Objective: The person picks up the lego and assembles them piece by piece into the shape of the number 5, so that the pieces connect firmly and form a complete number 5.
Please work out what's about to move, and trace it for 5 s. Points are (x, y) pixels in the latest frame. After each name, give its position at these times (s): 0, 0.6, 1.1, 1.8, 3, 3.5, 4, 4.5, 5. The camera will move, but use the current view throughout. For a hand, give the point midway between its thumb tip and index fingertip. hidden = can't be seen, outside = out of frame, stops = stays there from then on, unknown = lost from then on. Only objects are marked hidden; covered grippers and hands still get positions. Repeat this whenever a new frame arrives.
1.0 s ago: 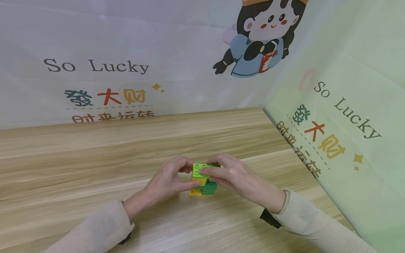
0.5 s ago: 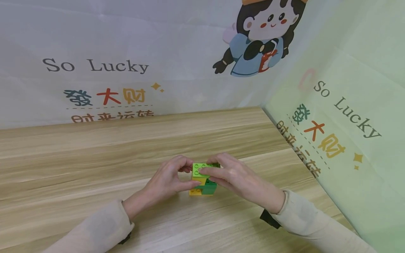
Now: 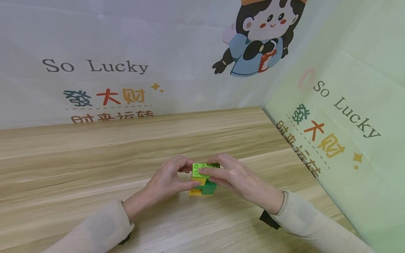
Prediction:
left hand: (194, 174) (194, 174) (195, 174) (195, 174) (188, 175) (190, 175) (190, 175) (190, 172) (190, 167)
right hand: (201, 173) (201, 173) (203, 171) (205, 170) (211, 179) (210, 179) (210, 180) (210, 178) (209, 172)

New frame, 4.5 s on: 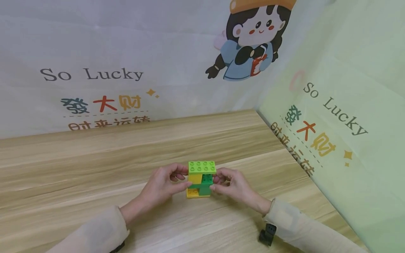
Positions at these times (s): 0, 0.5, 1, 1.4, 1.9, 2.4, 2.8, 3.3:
green and yellow lego number 5: (201, 180) (200, 177) (199, 173) (198, 170) (198, 168) stops
left hand: (186, 174) (186, 169) (186, 165) (186, 162) stops
right hand: (206, 179) (205, 174) (205, 172) (203, 169) (203, 168) stops

